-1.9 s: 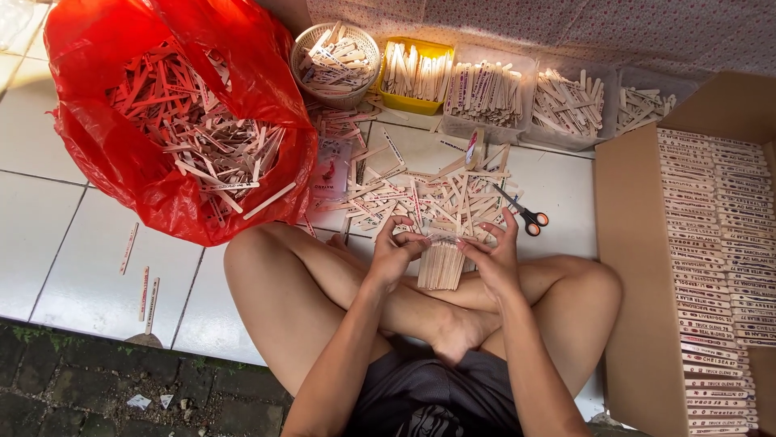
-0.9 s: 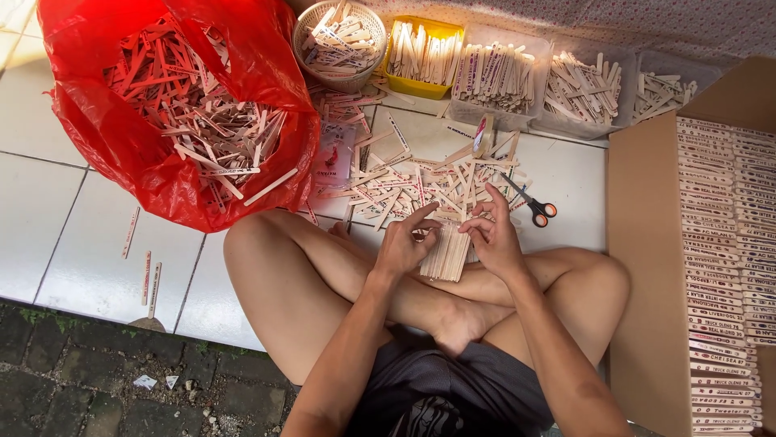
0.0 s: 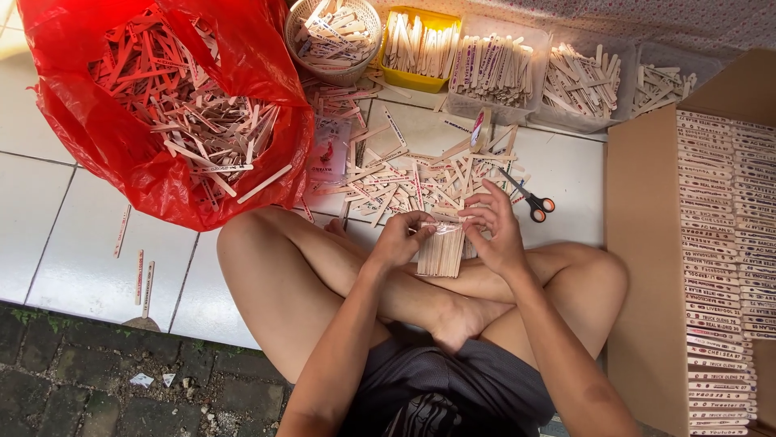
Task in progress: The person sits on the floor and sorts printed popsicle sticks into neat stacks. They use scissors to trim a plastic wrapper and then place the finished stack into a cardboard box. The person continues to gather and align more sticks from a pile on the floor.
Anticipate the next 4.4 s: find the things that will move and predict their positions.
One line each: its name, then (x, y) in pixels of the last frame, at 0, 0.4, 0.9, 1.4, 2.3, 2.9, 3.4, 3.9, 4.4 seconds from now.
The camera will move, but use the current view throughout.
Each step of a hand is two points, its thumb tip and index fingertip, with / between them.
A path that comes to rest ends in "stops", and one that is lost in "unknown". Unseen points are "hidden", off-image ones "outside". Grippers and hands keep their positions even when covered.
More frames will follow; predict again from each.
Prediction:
right hand: (467, 226)/(485, 179) (452, 234)/(460, 183) (454, 236)/(450, 186) (455, 239)/(472, 179) (444, 244)/(474, 230) (446, 244)/(474, 233) stops

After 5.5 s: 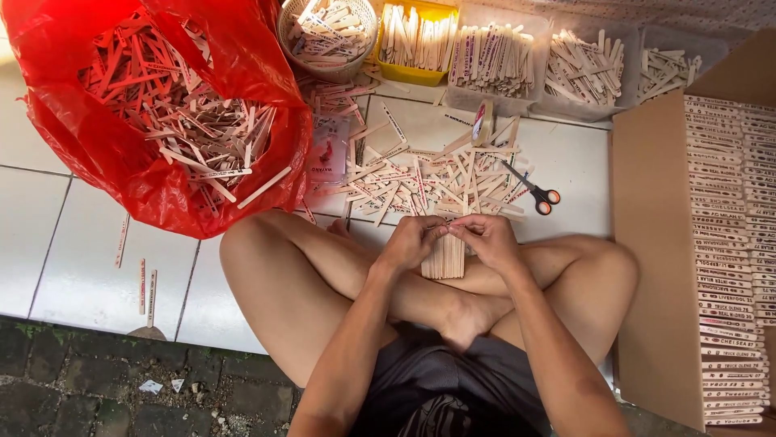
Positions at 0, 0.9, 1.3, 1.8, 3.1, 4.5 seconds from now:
plastic-wrapped stack of popsicle sticks: (444, 252) (466, 236) (474, 258) (702, 358) (736, 395) (745, 388)
left hand: (445, 231)/(450, 232) (474, 251)/(468, 199) (484, 237)/(478, 204) (723, 350)/(764, 324) (751, 389)/(749, 348) (729, 414)/(743, 359)
right hand: (450, 229)/(449, 225) (509, 228)/(493, 193) (474, 231)/(482, 201) (661, 361)/(699, 358) (771, 387)/(771, 415) outside/(774, 409)

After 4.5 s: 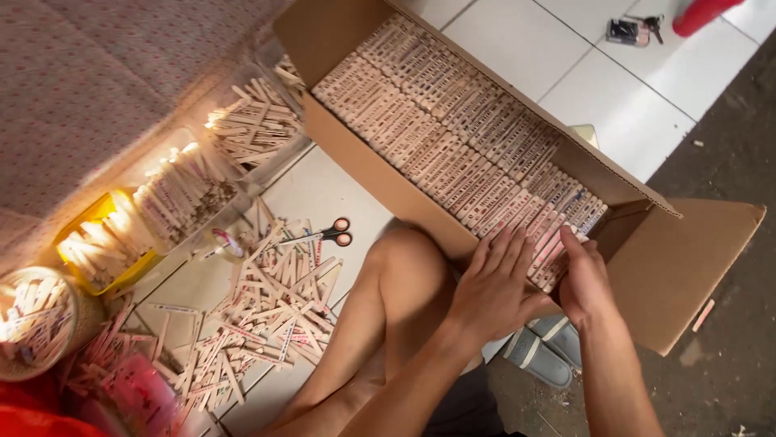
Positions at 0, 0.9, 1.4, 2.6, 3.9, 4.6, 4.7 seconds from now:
bunch of loose printed popsicle sticks: hidden (297, 308) (294, 304) (249, 327) (255, 336) (274, 316) (270, 318)
left hand: (551, 303)/(529, 240) (267, 348)/(254, 342) (282, 329)/(278, 309) (240, 335)/(190, 307) (245, 346)/(193, 306) (266, 330)/(268, 333) (263, 333)/(268, 330)
right hand: (560, 217)/(593, 238) (299, 276)/(335, 256) (270, 291)/(301, 258) (258, 341)/(257, 326) (266, 341)/(265, 335) (279, 328)/(289, 317) (272, 333)/(283, 327)

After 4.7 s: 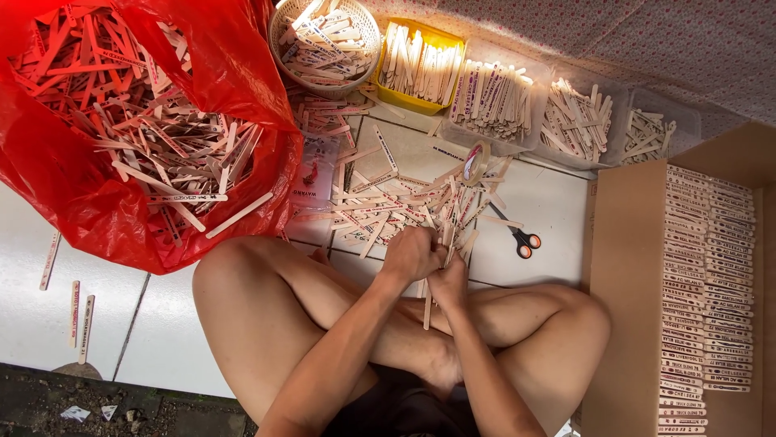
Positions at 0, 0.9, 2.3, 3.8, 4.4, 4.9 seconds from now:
bunch of loose printed popsicle sticks: (445, 245) (444, 262) stops
left hand: (440, 251)/(436, 251) (441, 262)/(454, 230) (437, 258)/(450, 222) (440, 258)/(445, 241) (441, 268)/(454, 238) (438, 253)/(448, 232)
right hand: (428, 253)/(434, 257) (422, 257)/(425, 266) (422, 258)/(423, 271) (419, 263)/(426, 273) (418, 271)/(418, 272) (417, 266)/(419, 270)

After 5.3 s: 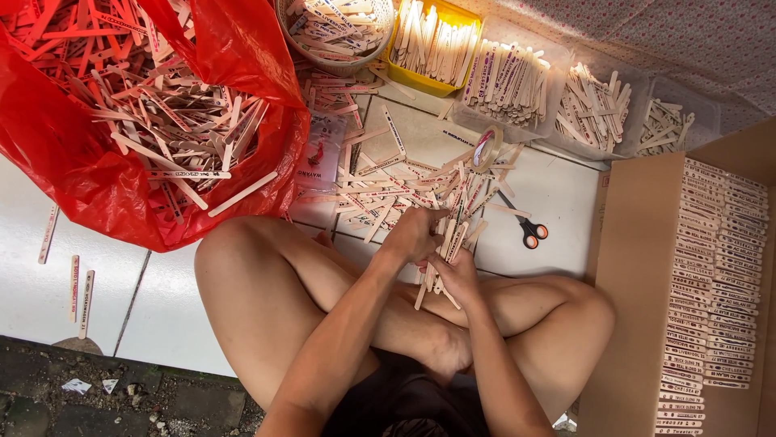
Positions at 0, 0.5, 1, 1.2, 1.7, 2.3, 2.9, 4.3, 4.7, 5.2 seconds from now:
bunch of loose printed popsicle sticks: (445, 252) (446, 254) (449, 255) (451, 254) (446, 261) (445, 267) stops
left hand: (438, 243)/(451, 218) (439, 239)/(448, 218) (440, 247)/(459, 211) (449, 244)/(466, 204) (446, 258)/(449, 240) (442, 258)/(445, 241) stops
right hand: (424, 248)/(426, 252) (422, 251)/(424, 266) (429, 249)/(429, 261) (430, 241)/(433, 257) (423, 258)/(430, 260) (433, 256)/(431, 254) (432, 255)/(433, 258) (432, 259)/(435, 254) (433, 259)/(437, 252) (430, 258)/(433, 268)

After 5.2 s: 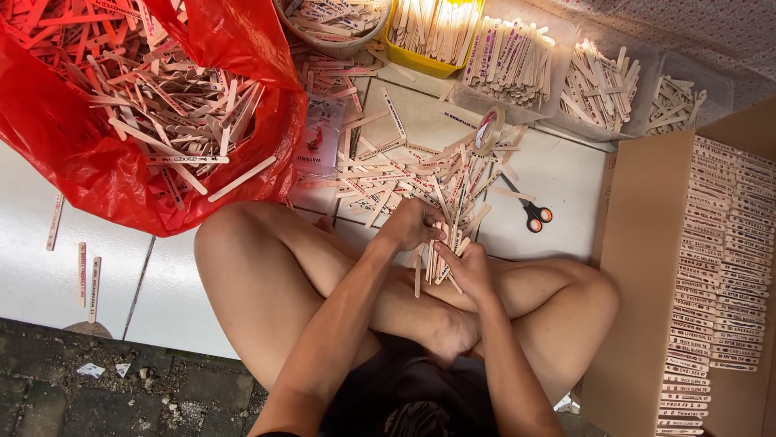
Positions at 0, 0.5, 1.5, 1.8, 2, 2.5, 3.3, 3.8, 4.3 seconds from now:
left hand: (442, 238)/(445, 220) (441, 242)/(444, 218) (443, 238)/(449, 222) (441, 236)/(445, 220) (439, 232)/(442, 216) (437, 232)/(441, 217) (441, 235)/(448, 218) (450, 237)/(456, 211) (446, 237)/(457, 210)
right hand: (430, 242)/(432, 251) (431, 245)/(441, 264) (444, 226)/(438, 245) (436, 238)/(428, 250) (436, 236)/(434, 251) (438, 237)/(440, 251) (421, 233)/(420, 256) (432, 240)/(428, 247) (425, 247)/(425, 249)

